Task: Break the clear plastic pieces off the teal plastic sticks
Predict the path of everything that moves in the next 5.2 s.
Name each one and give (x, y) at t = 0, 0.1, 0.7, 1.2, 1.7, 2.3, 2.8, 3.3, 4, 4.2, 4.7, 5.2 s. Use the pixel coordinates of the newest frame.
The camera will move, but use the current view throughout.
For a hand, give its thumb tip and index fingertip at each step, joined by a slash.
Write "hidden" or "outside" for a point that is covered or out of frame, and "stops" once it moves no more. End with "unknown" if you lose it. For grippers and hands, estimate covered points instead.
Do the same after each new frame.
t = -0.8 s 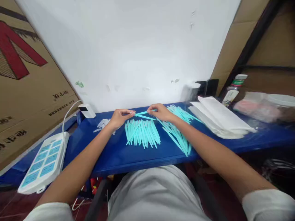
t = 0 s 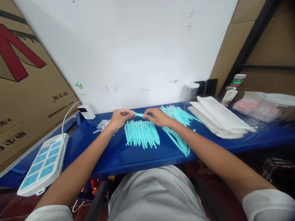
small bunch of teal plastic sticks: (142, 115) (142, 115) (140, 116) (140, 118) (139, 117) (142, 117) (141, 117) (141, 118) (139, 121) (139, 121) (142, 123) (145, 130)
left hand: (135, 114)/(135, 113) (135, 113)/(135, 112) (133, 110)/(135, 111) (134, 111)/(136, 111) (133, 108)/(135, 110) (120, 119)/(118, 118) (126, 114)/(124, 115) (133, 108)/(135, 113) (137, 113)/(135, 113) (138, 114)/(136, 113) (137, 112)/(135, 114) (135, 130)/(125, 130)
right hand: (143, 116)/(144, 119) (143, 116)/(144, 120) (140, 117)/(140, 120) (138, 120)/(139, 123) (139, 118)/(139, 122) (142, 118)/(143, 123) (141, 119)/(142, 123) (140, 119)/(141, 124) (138, 125)/(142, 119) (137, 124)/(140, 123) (140, 125)/(146, 127) (142, 130)/(152, 132)

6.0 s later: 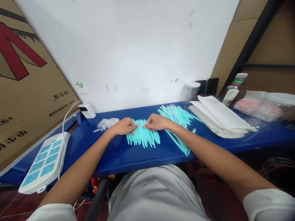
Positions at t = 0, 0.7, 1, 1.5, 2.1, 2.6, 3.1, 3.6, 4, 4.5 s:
small bunch of teal plastic sticks: hidden hidden hidden hidden (181, 101) (183, 104) (179, 108) (160, 122) (159, 121) (148, 116)
left hand: (140, 128)/(132, 135) (141, 120)/(137, 129) (140, 116)/(137, 125) (139, 114)/(137, 122) (207, 164)/(207, 148) (201, 152)/(201, 140) (173, 130)/(165, 135) (161, 118)/(156, 126) (158, 117)/(154, 122) (147, 109)/(144, 114)
right hand: (141, 129)/(151, 131) (162, 117)/(171, 113) (164, 115)/(168, 113) (164, 98)/(165, 98) (192, 78)/(187, 83) (178, 89)/(177, 92) (169, 92)/(170, 96) (150, 98)/(152, 105) (158, 92)/(158, 99) (144, 112)/(150, 116)

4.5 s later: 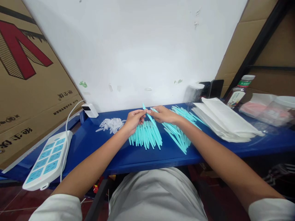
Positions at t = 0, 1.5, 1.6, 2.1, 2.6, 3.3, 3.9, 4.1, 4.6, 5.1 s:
small bunch of teal plastic sticks: (151, 117) (153, 120) (154, 120) (153, 120) (149, 115) (149, 113) (149, 114) (149, 114) (146, 112) (150, 119)
left hand: (149, 110)/(146, 114) (145, 117)/(143, 119) (150, 120)/(147, 121) (152, 117)/(147, 124) (143, 109)/(138, 117) (142, 109)/(139, 111) (142, 110)/(142, 110) (143, 109)/(142, 111) (138, 106)/(136, 109) (144, 111)/(142, 113)
right hand: (147, 112)/(152, 117) (147, 129)/(153, 126) (147, 128)/(151, 124) (147, 129)/(145, 123) (148, 118)/(151, 122) (148, 112)/(149, 120) (148, 113)/(148, 120) (148, 114)/(147, 122) (151, 111)/(155, 117) (147, 117)/(155, 120)

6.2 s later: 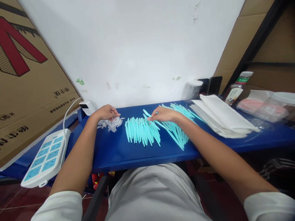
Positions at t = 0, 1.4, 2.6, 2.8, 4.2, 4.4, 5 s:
small bunch of teal plastic sticks: (151, 118) hidden (151, 115) (151, 115) (145, 111) (146, 112) (147, 113)
left hand: (123, 118)/(119, 117) (136, 110)/(133, 112) (156, 117)/(154, 125) (155, 117)/(155, 124) (150, 111)/(149, 118) (151, 113)/(150, 118) (152, 114)/(150, 120)
right hand: (147, 121)/(156, 120) (147, 103)/(151, 114) (149, 101)/(150, 106) (150, 100)/(152, 105) (155, 103)/(158, 107) (151, 106)/(155, 111) (150, 109)/(156, 111)

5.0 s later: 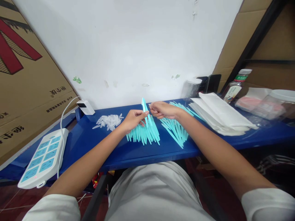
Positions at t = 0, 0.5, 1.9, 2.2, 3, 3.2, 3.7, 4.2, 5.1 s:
small bunch of teal plastic sticks: (146, 112) (147, 112) (151, 123) (151, 124) hidden hidden hidden hidden hidden
left hand: (151, 113)/(149, 119) (152, 113)/(150, 120) (136, 100)/(135, 105) (138, 105)/(137, 108) (143, 130)/(134, 129) (144, 132)/(134, 131) (145, 133)/(138, 134) (134, 125)/(125, 127) (146, 135)/(145, 132)
right hand: (149, 108)/(155, 110) (151, 110)/(151, 109) (143, 118)/(149, 120) (144, 119)/(149, 122) (147, 117)/(154, 122) (149, 115)/(156, 120) (151, 114)/(157, 119) (148, 116)/(154, 121) (146, 121)/(152, 123)

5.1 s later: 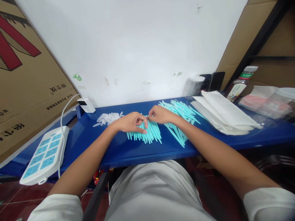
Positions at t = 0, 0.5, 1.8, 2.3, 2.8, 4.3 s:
left hand: (147, 133)/(146, 130) (150, 137)/(148, 133) (147, 135)/(144, 133) (143, 135)/(139, 131) (141, 102)/(148, 109) unknown
right hand: (147, 119)/(153, 122) (147, 118)/(152, 121) (148, 117)/(152, 120) (147, 117)/(152, 120) (151, 93)/(146, 100) (164, 99)/(164, 101)

